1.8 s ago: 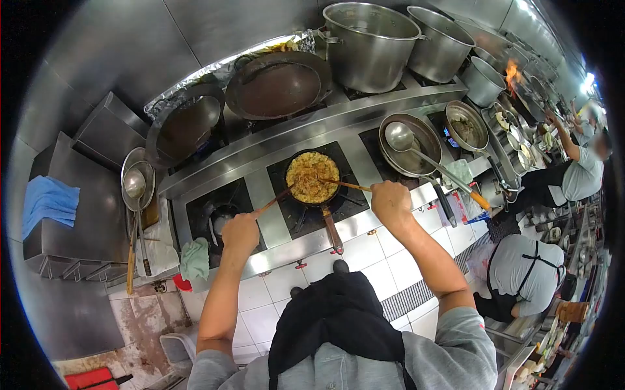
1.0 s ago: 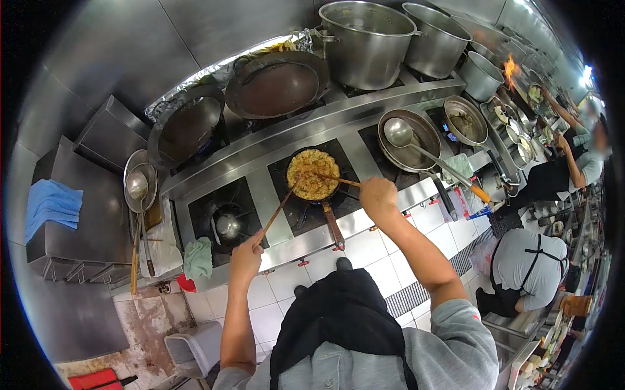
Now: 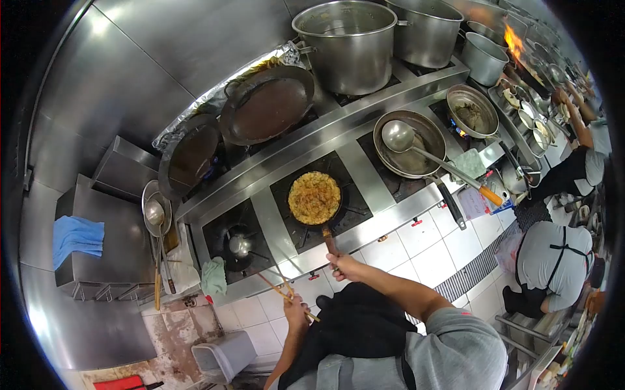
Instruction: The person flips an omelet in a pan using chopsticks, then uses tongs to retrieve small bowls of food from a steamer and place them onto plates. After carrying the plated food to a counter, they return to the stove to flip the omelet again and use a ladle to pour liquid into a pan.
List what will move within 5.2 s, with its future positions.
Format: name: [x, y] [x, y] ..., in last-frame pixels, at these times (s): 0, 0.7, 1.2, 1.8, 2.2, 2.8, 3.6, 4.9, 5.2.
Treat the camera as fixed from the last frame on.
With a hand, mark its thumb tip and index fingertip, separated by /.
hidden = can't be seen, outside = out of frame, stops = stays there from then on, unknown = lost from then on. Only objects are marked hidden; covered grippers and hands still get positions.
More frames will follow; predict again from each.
long wooden chopstick: [282, 278] [297, 226] [280, 220] [280, 235] [271, 237] [275, 248] [275, 242] [274, 249] [274, 249]
long wooden chopstick: [288, 297] [285, 242] [356, 224] [351, 203] [335, 208] [270, 274] [270, 245] [272, 250] [272, 250]
small black frying pan with wooden handle: [315, 201] [303, 208] [303, 208] [303, 208] [303, 208] [309, 204] [315, 196] stops
golden omelet: [314, 198] [306, 203] [306, 203] [304, 202] [298, 205] [307, 201] [313, 192] stops
left hand: [295, 295]/[290, 290] [306, 262]/[301, 254] [272, 249]/[272, 237] [262, 257]/[266, 251] [269, 269]/[264, 258] [285, 281]/[282, 272] [283, 266]/[276, 262] [367, 340]/[359, 336] [382, 317]/[380, 308]
right hand: [328, 250]/[330, 254] [320, 286]/[320, 279] [387, 245]/[384, 235] [379, 213]/[376, 209] [379, 236]/[376, 228] [344, 235]/[352, 227] [335, 242]/[338, 240] [479, 251]/[475, 248] [492, 181]/[479, 190]

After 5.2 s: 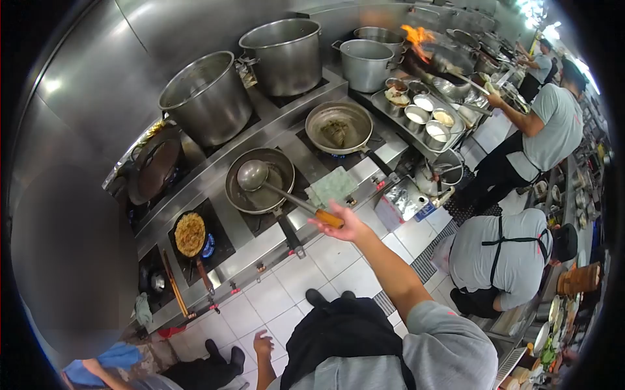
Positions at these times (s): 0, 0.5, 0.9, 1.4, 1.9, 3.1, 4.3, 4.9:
steel ladle with orange wooden handle: [292, 198] [299, 178] [379, 62] [324, 26] hidden [380, 52] [403, 110] [341, 181]
left hand: [268, 340]/[266, 332] [269, 336]/[268, 330] [284, 310]/[283, 308] [335, 316]/[333, 315] unknown
right hand: [330, 202]/[316, 215] [324, 220]/[320, 209] [387, 80]/[389, 81] [349, 40]/[347, 38] unknown

